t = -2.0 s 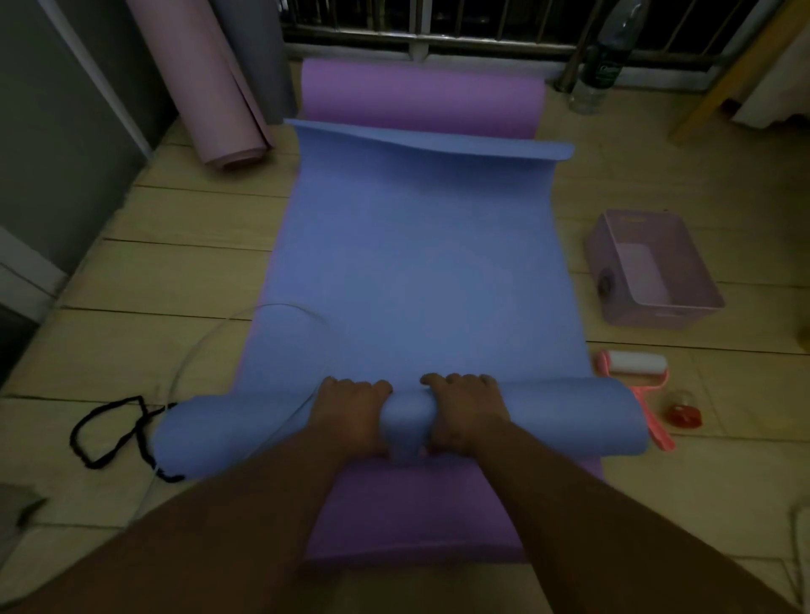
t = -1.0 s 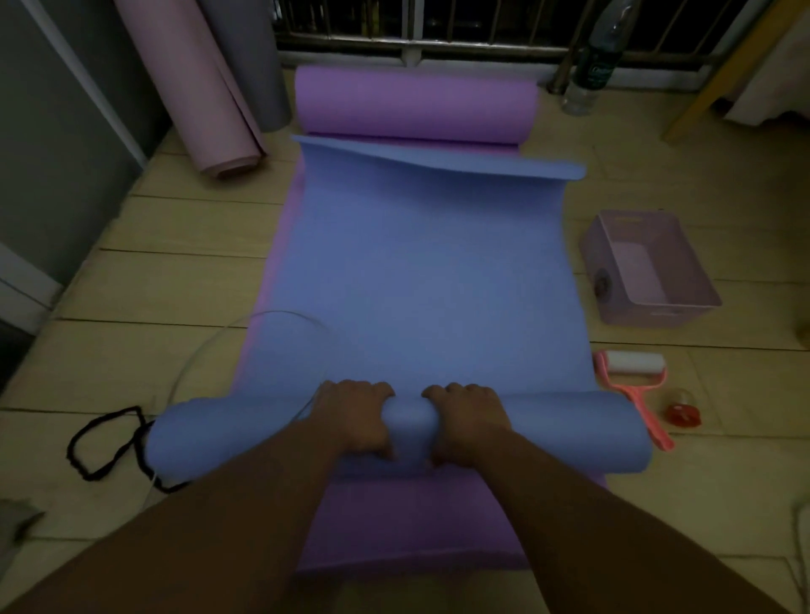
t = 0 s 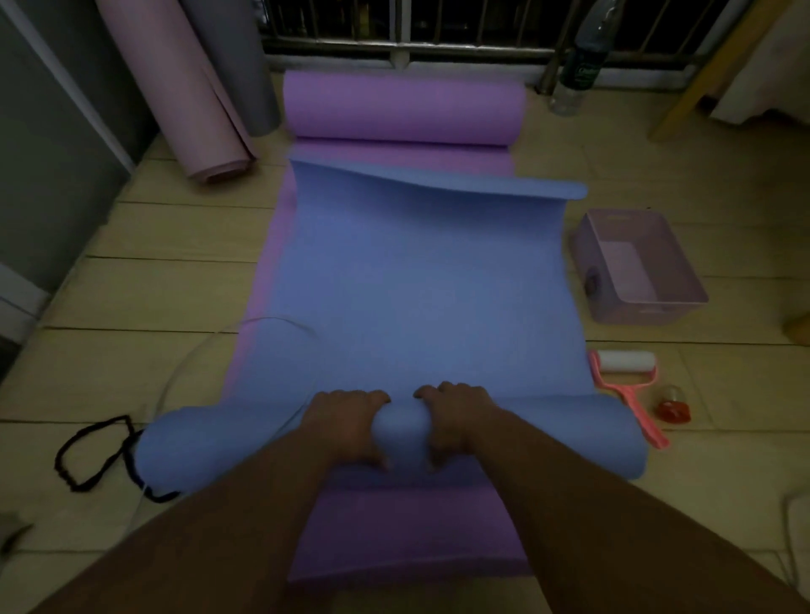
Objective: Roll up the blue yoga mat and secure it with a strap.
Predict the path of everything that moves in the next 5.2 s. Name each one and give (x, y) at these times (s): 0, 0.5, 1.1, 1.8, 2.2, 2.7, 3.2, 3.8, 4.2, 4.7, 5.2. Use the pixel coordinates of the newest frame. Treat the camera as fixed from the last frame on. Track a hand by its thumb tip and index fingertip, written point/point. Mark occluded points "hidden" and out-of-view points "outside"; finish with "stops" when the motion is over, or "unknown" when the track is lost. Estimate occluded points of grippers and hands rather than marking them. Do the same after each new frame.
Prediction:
blue yoga mat: (405, 377) (403, 383) (400, 393) (408, 395) (405, 392) (401, 391) (402, 394) (400, 390) (397, 392) (401, 403) (406, 396)
left hand: (398, 466)/(393, 406) (384, 480)/(380, 391) (388, 472)/(378, 422) (400, 493)/(393, 396) (391, 459)/(394, 397) (381, 459)/(379, 401) (384, 462)/(386, 386) (386, 460)/(385, 384) (383, 443)/(380, 381) (390, 446)/(380, 400) (392, 472)/(389, 376)
right hand: (426, 462)/(416, 391) (415, 455)/(422, 406) (419, 479)/(413, 403) (420, 467)/(421, 403) (436, 476)/(423, 393) (421, 461)/(418, 385) (427, 452)/(414, 393) (418, 440)/(408, 383) (420, 456)/(410, 377) (423, 452)/(421, 388) (436, 451)/(425, 368)

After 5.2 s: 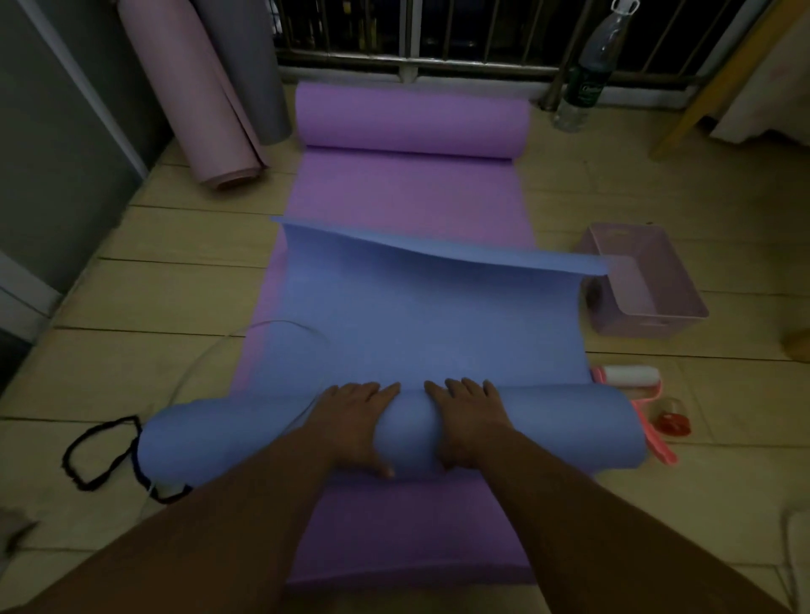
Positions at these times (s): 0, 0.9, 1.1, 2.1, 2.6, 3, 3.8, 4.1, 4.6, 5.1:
blue yoga mat: (410, 403) (408, 404) (407, 414) stops
left hand: (395, 477)/(394, 383) (400, 452)/(389, 399) (399, 458)/(390, 400) (390, 456)/(378, 402) (398, 456)/(387, 383) (389, 459)/(387, 399) (388, 450)/(381, 399) (392, 462)/(382, 392) (396, 459)/(381, 382) (386, 450)/(385, 379)
right hand: (439, 458)/(429, 375) (420, 457)/(419, 377) (430, 468)/(421, 391) (417, 458)/(415, 379) (429, 459)/(417, 377) (433, 452)/(413, 385) (426, 458)/(419, 377) (425, 457)/(416, 384) (423, 443)/(421, 371) (426, 450)/(423, 382)

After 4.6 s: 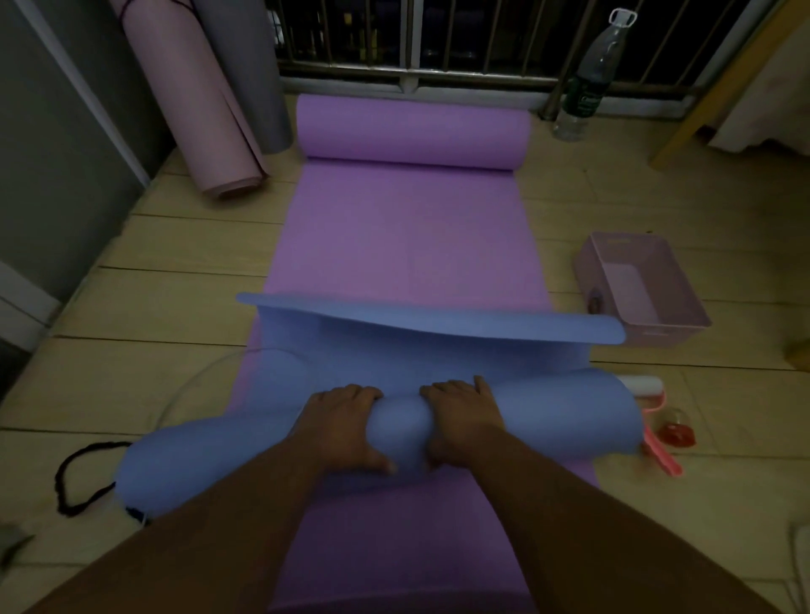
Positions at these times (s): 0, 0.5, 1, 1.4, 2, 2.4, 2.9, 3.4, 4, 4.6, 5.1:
blue yoga mat: (400, 423) (403, 428) (404, 441) (405, 441) (402, 447) (401, 445) (400, 444) (400, 444) (398, 428) stops
left hand: (397, 472)/(382, 392) (388, 461)/(386, 388) (390, 466)/(385, 407) (391, 471)/(384, 407) (396, 470)/(382, 407) (381, 484)/(380, 407) (380, 476)/(384, 391) (383, 463)/(382, 405) stops
right hand: (425, 455)/(423, 381) (428, 462)/(425, 393) (434, 481)/(417, 399) (424, 478)/(420, 390) (425, 480)/(417, 396) (421, 465)/(427, 396) (433, 475)/(424, 410) (421, 462)/(419, 394) (414, 458)/(423, 377) (431, 455)/(424, 368) (429, 461)/(422, 365)

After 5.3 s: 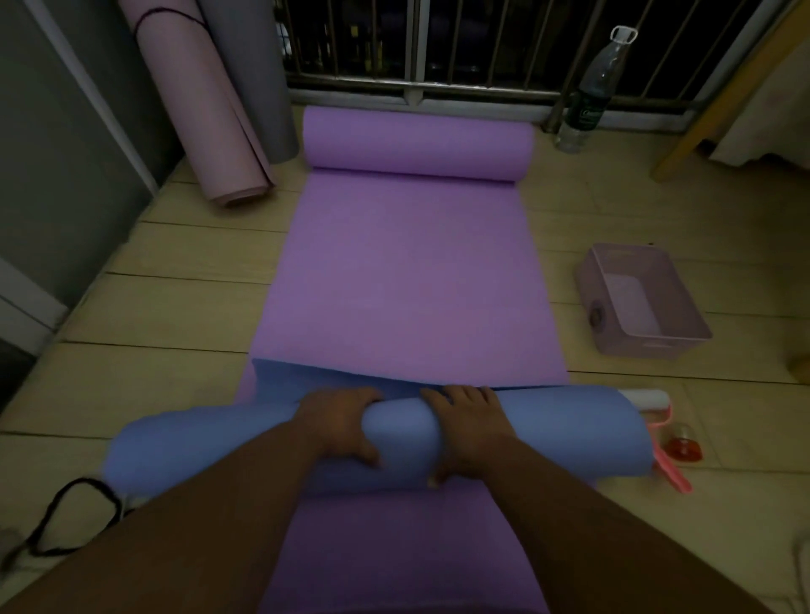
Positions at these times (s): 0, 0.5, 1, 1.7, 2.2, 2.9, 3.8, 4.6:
blue yoga mat: (400, 443) (399, 440) (392, 450) (382, 460) (383, 473) (363, 478) (318, 464) (350, 375)
left hand: (381, 465)/(386, 397) (382, 462)/(387, 399) (380, 473)/(383, 398) (372, 442)/(345, 381) (339, 427)/(337, 394) (268, 427)/(270, 417) (164, 361)/(157, 357) (63, 201)/(21, 195)
right hand: (432, 480)/(424, 385) (423, 468)/(418, 388) (414, 478)/(415, 397) (392, 485)/(389, 417) (350, 493)/(351, 389) (277, 504)/(292, 392) (250, 461)/(234, 376) (227, 354)/(214, 240)

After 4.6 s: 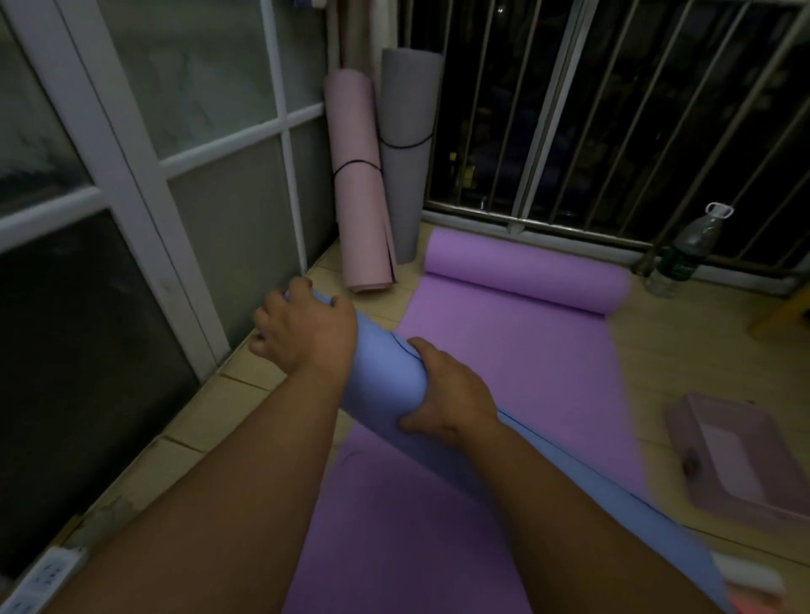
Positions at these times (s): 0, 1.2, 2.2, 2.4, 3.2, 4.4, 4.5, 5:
blue yoga mat: (487, 462) (753, 353) (645, 376) (647, 382) (499, 392) (323, 452) (317, 457) (316, 453)
black elastic loop strap: hidden hidden hidden hidden hidden (224, 517) (223, 517) (244, 479)
left hand: (332, 299)/(305, 289) outside/(764, 46) (718, 106)/(640, 148) (739, 248)/(640, 148) (375, 224)/(417, 233) (234, 506)/(235, 508) (234, 515)/(232, 527) (238, 485)/(236, 490)
right hand: (398, 421)/(404, 336) outside (789, 190)/(749, 196) outside/(786, 188) (432, 268)/(486, 172) (238, 409)/(246, 341) (232, 418)/(240, 351) (236, 410)/(247, 336)

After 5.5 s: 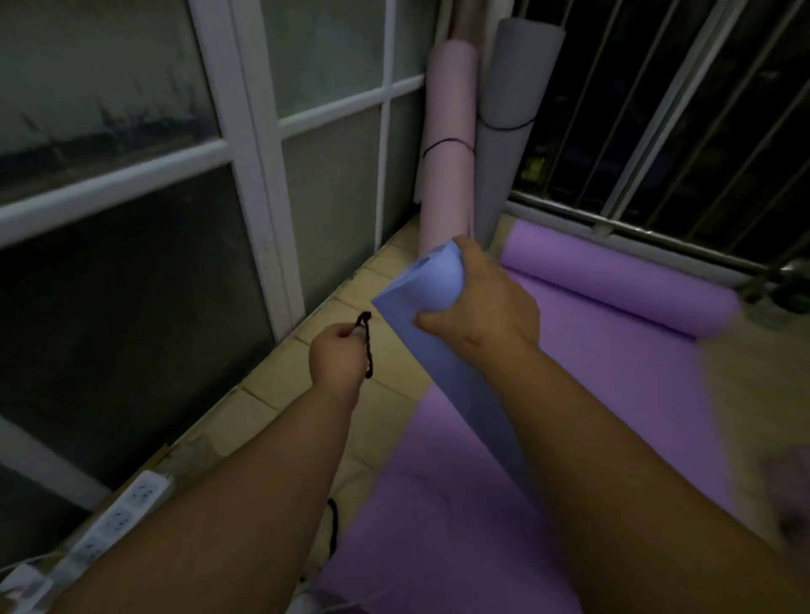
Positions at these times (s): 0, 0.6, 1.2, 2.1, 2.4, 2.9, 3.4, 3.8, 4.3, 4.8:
blue yoga mat: (487, 411) (736, 415) outside outside outside outside outside outside outside outside
black elastic loop strap: (364, 342) (637, 128) outside outside outside outside outside outside outside outside
left hand: (358, 330)/(366, 330) (623, 134)/(633, 151) outside outside outside outside outside outside outside outside
right hand: (417, 315)/(451, 237) (720, 216)/outside outside outside outside outside outside outside outside outside

